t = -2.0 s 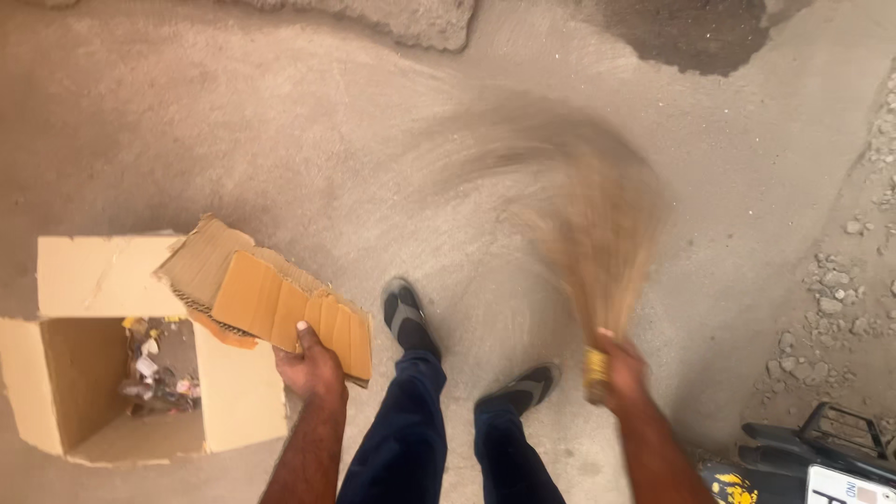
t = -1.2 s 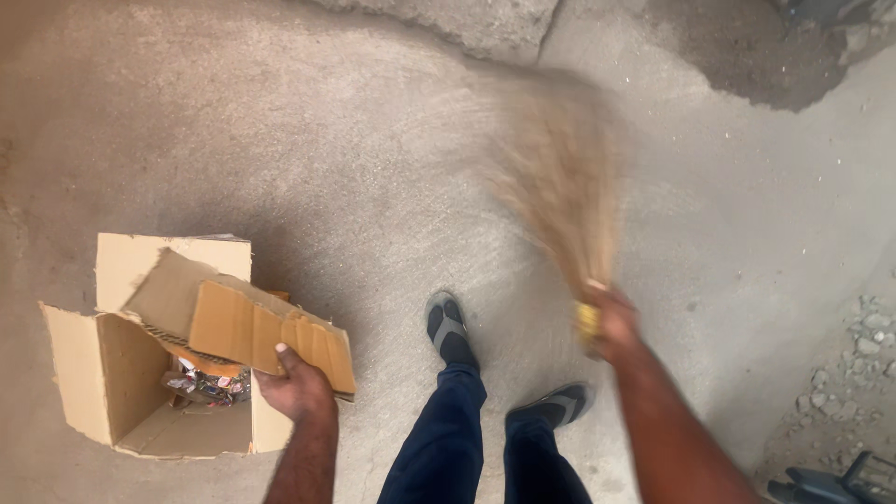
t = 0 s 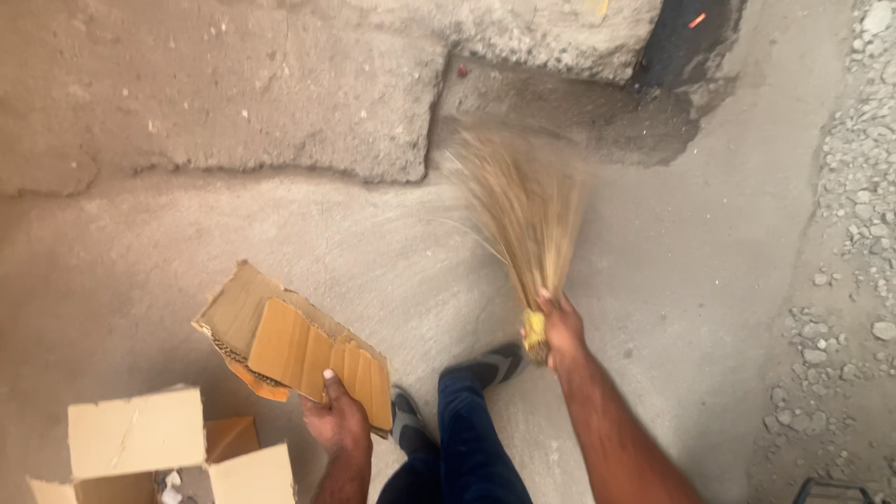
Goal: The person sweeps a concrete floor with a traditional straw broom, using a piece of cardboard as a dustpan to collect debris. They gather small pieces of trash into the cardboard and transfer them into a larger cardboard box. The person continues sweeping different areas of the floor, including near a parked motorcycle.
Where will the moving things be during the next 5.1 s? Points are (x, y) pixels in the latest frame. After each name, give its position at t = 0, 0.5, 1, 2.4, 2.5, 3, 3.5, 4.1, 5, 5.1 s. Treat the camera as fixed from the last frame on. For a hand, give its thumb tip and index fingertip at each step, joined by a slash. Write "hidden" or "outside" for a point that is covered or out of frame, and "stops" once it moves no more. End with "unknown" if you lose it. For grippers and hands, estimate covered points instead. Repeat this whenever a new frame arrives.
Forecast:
straw hand broom: (529, 241) (518, 171) (475, 191) (661, 275) (604, 273) (790, 320) (576, 468) (694, 327) (563, 402) (509, 434)
stack of torn cardboard pieces: (298, 349) (309, 314) (303, 242) (469, 163) (494, 159) (615, 152) (637, 116) (673, 50) (720, 69) (710, 93)
left hand: (331, 373)/(319, 372) (341, 342)/(325, 340) (327, 267)/(314, 263) (476, 196)/(467, 183) (501, 193)/(491, 179) (612, 188)/(604, 177) (632, 136)/(622, 134) (665, 68)/(653, 67) (702, 84)/(687, 86) (693, 105)/(680, 107)
right hand: (538, 288)/(538, 284) (522, 233)/(520, 234) (498, 270)/(513, 265) (653, 348)/(666, 345) (613, 343)/(622, 330) (767, 399)/(777, 405) (565, 377)/(554, 387) (612, 286)/(624, 327) (495, 325)/(485, 337) (473, 355)/(474, 391)

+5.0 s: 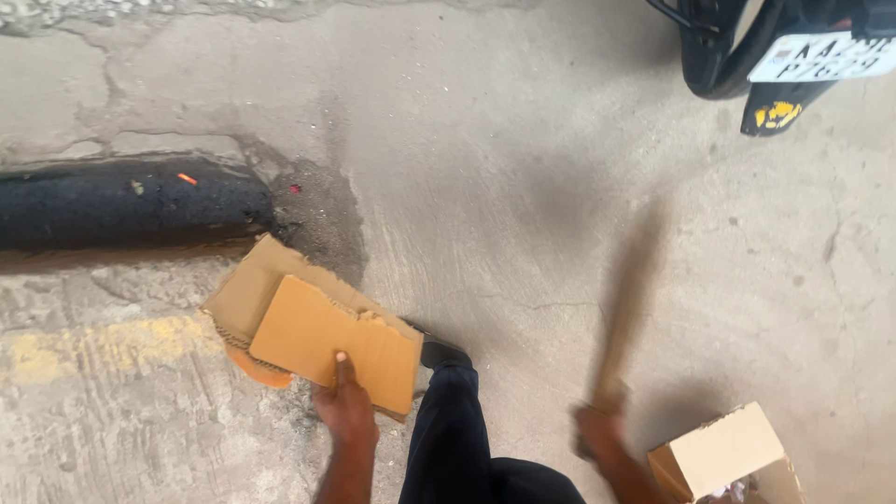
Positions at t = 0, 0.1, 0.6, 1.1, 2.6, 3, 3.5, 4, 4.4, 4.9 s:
straw hand broom: (623, 322) (658, 366) (473, 219) (643, 266) (551, 277) (568, 336) (562, 346) (570, 316) (551, 126) (664, 141)
stack of torn cardboard pieces: (316, 329) (337, 322) (365, 319) (418, 314) (482, 444) outside outside outside (512, 457) (481, 393)
left hand: (341, 354)/(338, 345) (358, 347)/(355, 338) (388, 345)/(379, 330) (448, 342)/(433, 334) (514, 447)/(495, 436) outside outside (575, 495)/(554, 487) (543, 446)/(525, 443) (518, 384)/(494, 377)
right hand: (571, 408)/(582, 409) (597, 411)/(626, 401) (483, 335)/(509, 283) (606, 325)/(625, 302) (574, 337)/(568, 319) (647, 394)/(618, 354) (641, 336)/(638, 326) (659, 335)/(642, 308) (611, 126)/(617, 134) (696, 208)/(698, 207)

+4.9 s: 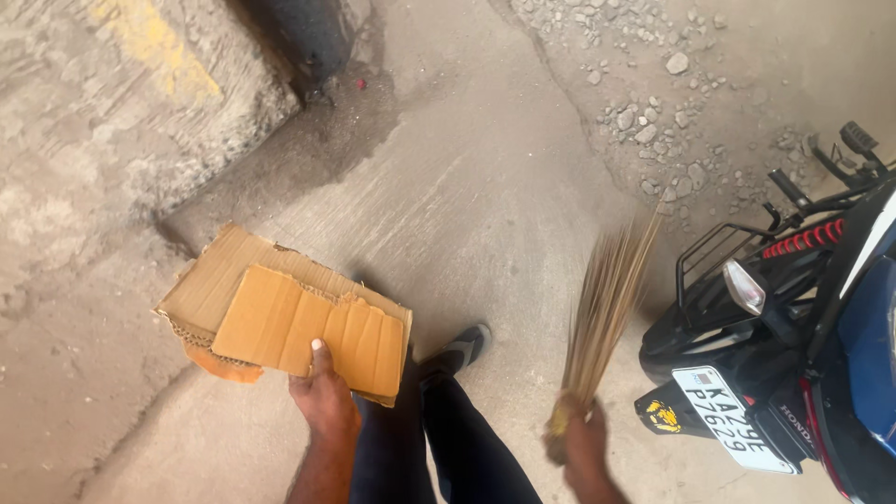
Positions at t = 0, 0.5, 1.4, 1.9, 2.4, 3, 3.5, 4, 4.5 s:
straw hand broom: (595, 336) (522, 113) (552, 109) (447, 150) (412, 151) (432, 101) (535, 80) (612, 41) (566, 117)
stack of torn cardboard pieces: (290, 319) (274, 202) (256, 132) (234, 129) (199, 118) (209, 176) (285, 190) (308, 166) (331, 142)
left hand: (320, 344)/(312, 324) (294, 236)/(300, 228) (270, 165)/(274, 155) (251, 161)/(254, 151) (223, 151)/(221, 142) (242, 197)/(237, 192) (313, 206)/(304, 201) (343, 187)/(332, 180) (365, 165)/(355, 160)
right hand: (563, 398)/(565, 400) (470, 151)/(479, 150) (498, 180)/(531, 165) (387, 181)/(405, 173) (409, 234)/(437, 226) (460, 175)/(472, 174) (551, 142)/(549, 147) (637, 94)/(632, 106) (609, 159)/(602, 171)

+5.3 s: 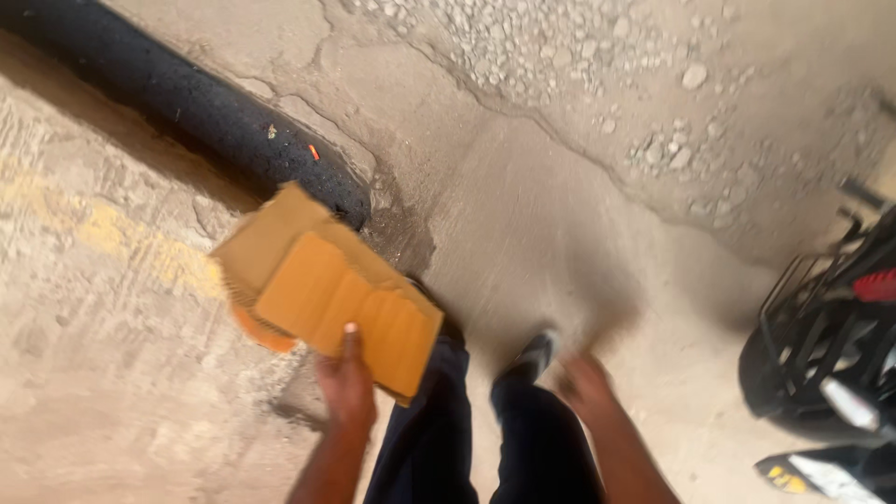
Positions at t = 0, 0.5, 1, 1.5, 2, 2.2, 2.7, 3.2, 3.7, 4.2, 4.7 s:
straw hand broom: (599, 333) (598, 235) (507, 219) (655, 404) (623, 289) (653, 420) (697, 273) (589, 271) (559, 303) (484, 366) (536, 333)
stack of torn cardboard pieces: (330, 294) (309, 286) (300, 291) (321, 271) (356, 259) (365, 256) (386, 312) (412, 406) outside outside outside
left hand: (351, 330)/(349, 318) (329, 316)/(320, 298) (323, 321)/(320, 306) (337, 306)/(335, 289) (372, 296)/(369, 279) (381, 296)/(377, 277) (405, 346)/(396, 324) (443, 434)/(428, 410) outside outside outside
right hand: (558, 353)/(562, 354) (529, 332)/(575, 310) (472, 298)/(495, 274) (598, 402)/(597, 405) (558, 391)/(595, 370) (605, 449)/(615, 448) (645, 353)/(654, 342) (620, 428)/(627, 368) (604, 338)/(603, 342) (539, 384)/(541, 376) (590, 383)/(582, 366)

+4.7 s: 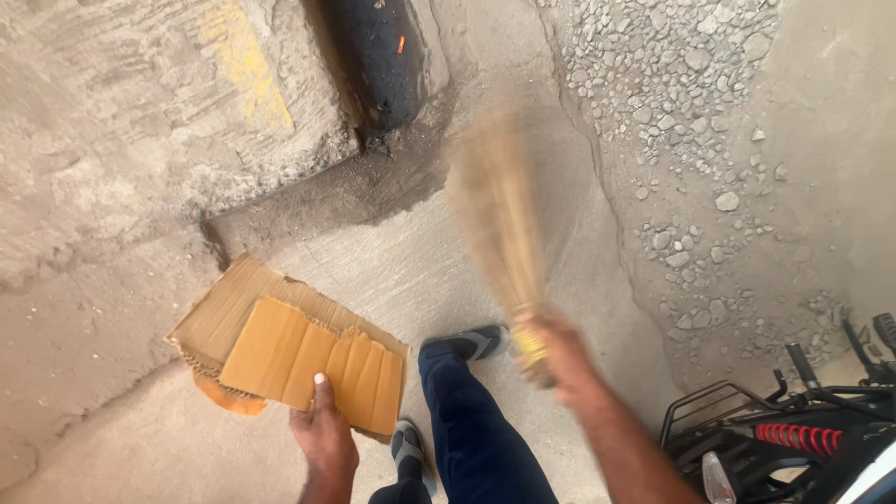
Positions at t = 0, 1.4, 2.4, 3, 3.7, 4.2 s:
straw hand broom: (507, 252) (534, 205) (540, 373) (577, 126) (531, 12) (497, 84)
stack of torn cardboard pieces: (294, 351) (319, 305) (359, 122) (305, 47) (236, 40) (280, 65)
left hand: (320, 376)/(314, 360) (341, 338)/(340, 322) (357, 152)/(363, 150) (301, 79)/(311, 77) (241, 73)/(250, 70) (284, 97)/(291, 94)
right hand: (526, 317)/(522, 310) (551, 245)/(550, 251) (495, 362)/(496, 368) (465, 178)/(522, 192) (454, 63)/(487, 68) (433, 129)/(464, 128)

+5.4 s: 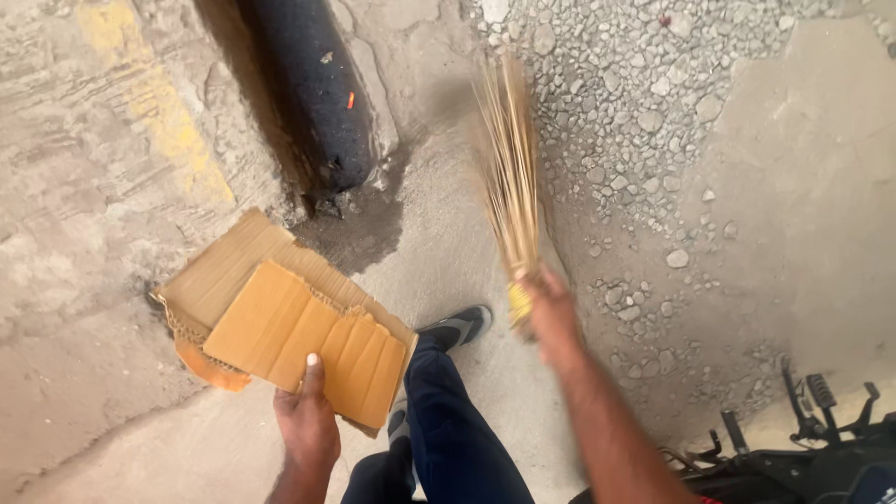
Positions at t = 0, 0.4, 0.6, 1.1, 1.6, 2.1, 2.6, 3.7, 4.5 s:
straw hand broom: (512, 196) (482, 154) (446, 182) (469, 234) (504, 228) (589, 361) (512, 181) (453, 138) (489, 63)
stack of torn cardboard pieces: (288, 326) (268, 358) (268, 371) (276, 336) (298, 286) (320, 162) (278, 63) (177, 65) (192, 83)
left hand: (313, 361)/(314, 342) (294, 390)/(297, 374) (291, 396)/(291, 376) (298, 362)/(296, 346) (318, 315)/(318, 301) (322, 196)/(328, 183) (283, 113)/(287, 98) (189, 106)/(193, 96) (201, 116)/(211, 110)
right hand: (519, 275)/(536, 262) (499, 197)/(495, 201) (464, 263)/(462, 267) (502, 321)/(508, 312) (548, 308)/(554, 300) (556, 428)/(554, 430) (431, 217)/(471, 218) (442, 193)/(459, 189) (437, 123)/(444, 125)

